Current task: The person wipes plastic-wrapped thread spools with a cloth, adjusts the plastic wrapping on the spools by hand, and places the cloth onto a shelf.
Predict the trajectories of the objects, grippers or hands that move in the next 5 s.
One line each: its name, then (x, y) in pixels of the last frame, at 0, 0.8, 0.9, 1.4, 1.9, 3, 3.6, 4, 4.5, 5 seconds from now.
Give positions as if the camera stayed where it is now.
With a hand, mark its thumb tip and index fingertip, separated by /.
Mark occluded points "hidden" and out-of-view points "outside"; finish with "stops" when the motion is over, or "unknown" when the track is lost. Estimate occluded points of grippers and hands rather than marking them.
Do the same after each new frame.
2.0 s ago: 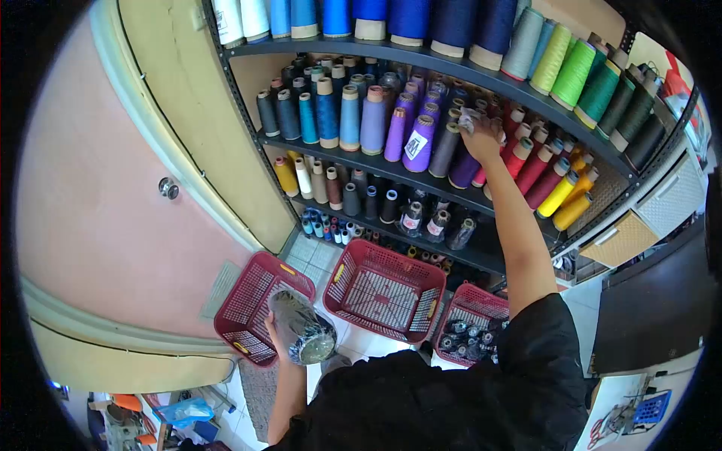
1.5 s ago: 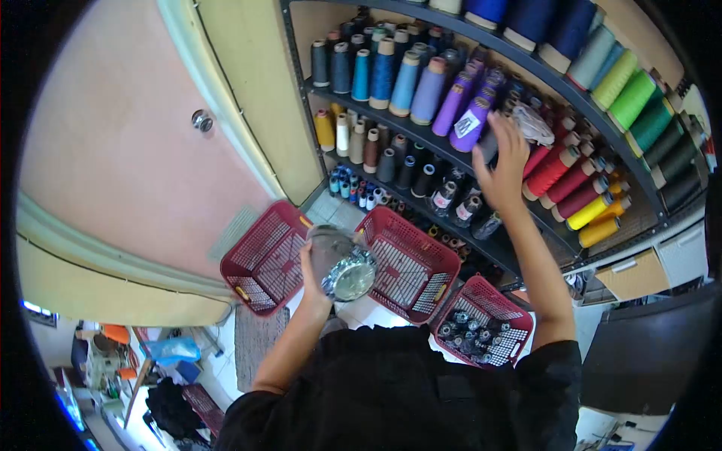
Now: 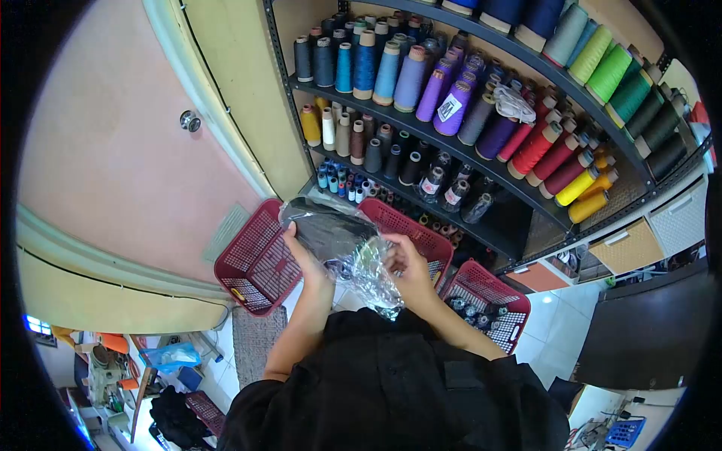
plastic-wrapped dark thread spool with green core: (333, 239) (373, 242) (373, 240) (361, 232) (373, 235) (420, 294) (414, 284) (419, 292) (417, 296) (419, 299)
left hand: (287, 224)/(308, 210) (324, 218)/(347, 205) (327, 216)/(351, 203) (319, 208)/(344, 191) (334, 223)/(352, 204) (408, 281)/(417, 254) (405, 264)/(408, 242) (420, 271)/(420, 244) (414, 280)/(409, 269) (401, 250)/(413, 260)
right hand: (377, 269)/(382, 238) (444, 264)/(442, 249) (452, 268)/(452, 252) (473, 244)/(476, 218) (403, 277)/(400, 257) (452, 257)/(436, 204) (432, 282)/(437, 257) (437, 268)/(440, 283) (441, 264)/(433, 264) (431, 274)/(439, 282)

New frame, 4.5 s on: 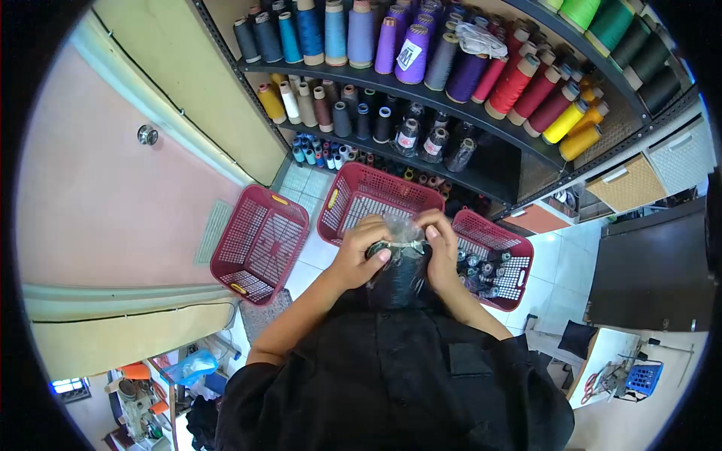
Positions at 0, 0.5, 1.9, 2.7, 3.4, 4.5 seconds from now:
plastic-wrapped dark thread spool with green core: (398, 268) (400, 272) (406, 281) (359, 231) (360, 239) (360, 232)
left hand: (390, 253)/(385, 240) (368, 223)/(387, 229) (397, 217)/(405, 236) (319, 210)/(340, 206) (317, 214)/(336, 205) (321, 210)/(347, 204)
right hand: (419, 228)/(411, 230) (409, 242)/(421, 249) (421, 225)/(402, 238) (385, 244)/(374, 202) (403, 260)/(386, 220) (388, 268)/(387, 237)

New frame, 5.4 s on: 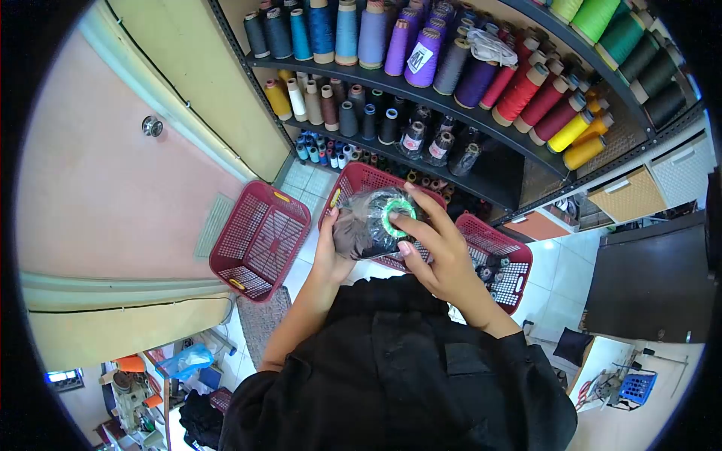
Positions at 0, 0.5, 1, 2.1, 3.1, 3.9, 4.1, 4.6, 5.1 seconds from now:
plastic-wrapped dark thread spool with green core: (375, 224) (354, 199) (320, 209) (385, 165) (385, 174) (395, 334) (402, 306) (391, 288) (390, 282)
white wiping cloth: (492, 47) (492, 47) (482, 41) (342, 184) (361, 241) (382, 286) (384, 223) (491, 193) (557, 263)
left hand: (333, 208)/(360, 204) (298, 210)/(334, 195) (275, 230)/(301, 214) (321, 212)/(331, 198) (333, 203)/(368, 194) (338, 222)/(369, 215) (355, 238)/(375, 210) (341, 236)/(373, 235) (339, 230)/(370, 231)
right hand: (400, 247)/(397, 219) (466, 73)/(469, 49) (479, 48)/(484, 37) (345, 234)/(335, 202) (371, 262)/(356, 256) (451, 316)/(403, 287) (419, 239)/(395, 221) (543, 170)/(501, 144) (545, 276)/(523, 192)

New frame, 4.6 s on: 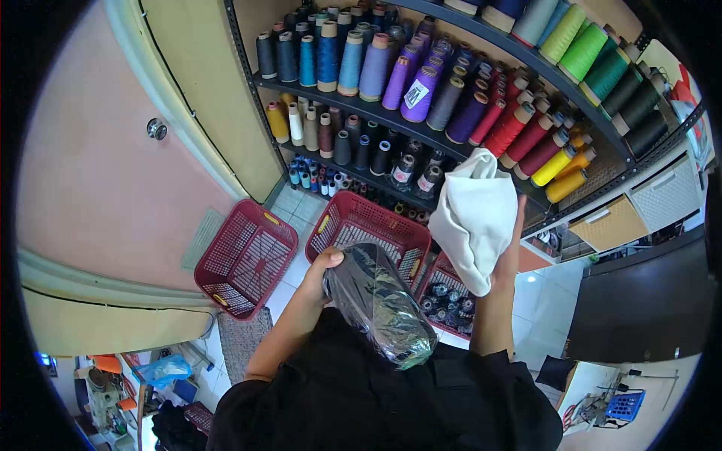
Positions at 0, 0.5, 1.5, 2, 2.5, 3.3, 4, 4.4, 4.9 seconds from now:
plastic-wrapped dark thread spool with green core: (379, 304) (378, 300) (387, 293) (397, 305) (391, 320) (390, 316) (412, 330) (390, 292) (398, 289)
white wiping cloth: (474, 219) (532, 276) (407, 234) (373, 258) (395, 276) (400, 246) (390, 241) (451, 248) (448, 215)
left hand: (335, 254)/(364, 256) (333, 249)/(361, 252) (349, 252)/(368, 254) (360, 253)/(373, 243) (334, 253)/(352, 251) (331, 282)/(360, 279) (352, 346)/(359, 325) (298, 279)/(341, 281) (317, 241)/(360, 225)
right hand: (521, 198)/(485, 176) (522, 287)/(501, 216) (411, 254)/(413, 220) (384, 267)/(366, 251) (408, 274)/(374, 258) (410, 243)/(390, 234) (383, 252)/(375, 245) (457, 245)/(414, 233) (470, 216)/(451, 199)

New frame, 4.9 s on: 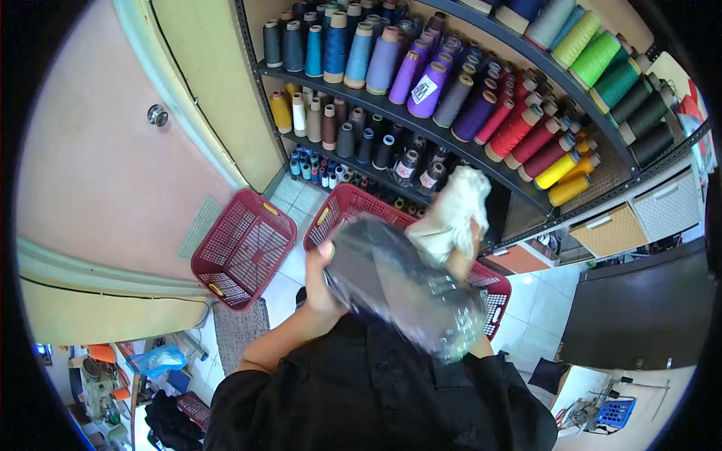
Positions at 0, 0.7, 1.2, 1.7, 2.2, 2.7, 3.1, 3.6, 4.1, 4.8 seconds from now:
plastic-wrapped dark thread spool with green core: (403, 289) (386, 212) (376, 217) (385, 239) (410, 271) (519, 281) (555, 289) (551, 306) (442, 302) (406, 287)
white wiping cloth: (453, 214) (396, 283) (418, 263) (389, 269) (415, 241) (512, 254) (558, 278) (573, 259) (449, 256) (378, 218)
left hand: (321, 237)/(365, 221) (324, 224)/(357, 215) (351, 271)/(358, 232) (402, 293)/(404, 261) (423, 300)/(412, 284) (519, 302)/(508, 294) (544, 287)/(530, 288) (540, 305)/(529, 299) (410, 260)/(409, 248) (385, 275)/(381, 270)
right hand: (475, 216)/(458, 198) (396, 295)/(392, 276) (421, 280)/(426, 245) (392, 265)/(394, 247) (419, 237)/(411, 232) (526, 252)/(514, 261) (574, 279)/(557, 266) (596, 241)/(575, 231) (445, 245)/(429, 221) (374, 201)/(356, 189)

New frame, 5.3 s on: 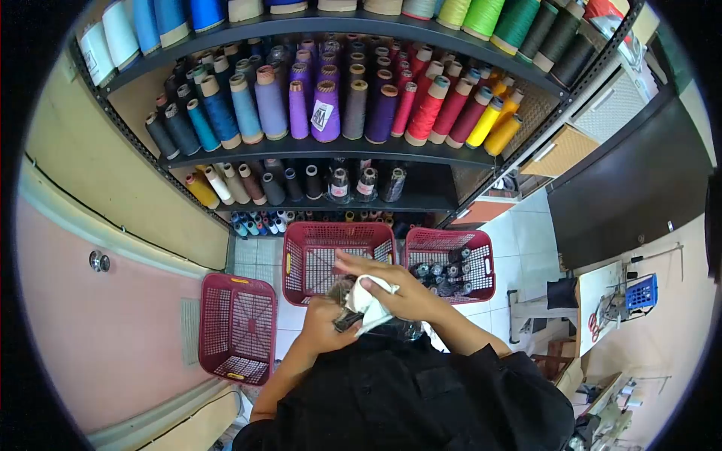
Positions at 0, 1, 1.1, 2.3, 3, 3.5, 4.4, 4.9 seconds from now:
plastic-wrapped dark thread spool with green core: (381, 319) (447, 276) (440, 263) (404, 181) (425, 189) (426, 176) (414, 177) (413, 174)
white wiping cloth: (370, 302) (466, 292) (475, 294) (444, 197) (448, 195) (448, 195) (438, 199) (453, 196)
left hand: (360, 322)/(347, 319) (444, 274)/(426, 265) (433, 251)/(419, 248) (402, 173)/(410, 171) (409, 174)/(414, 178) (417, 195)/(409, 196) (421, 229)/(415, 231) (436, 163)/(426, 147)
right hand: (362, 285)/(341, 263) (443, 284)/(431, 287) (451, 276)/(440, 280) (440, 211)/(450, 207) (438, 189)/(451, 180) (423, 175)/(439, 167) (432, 190)/(442, 182) (437, 208)/(443, 197)

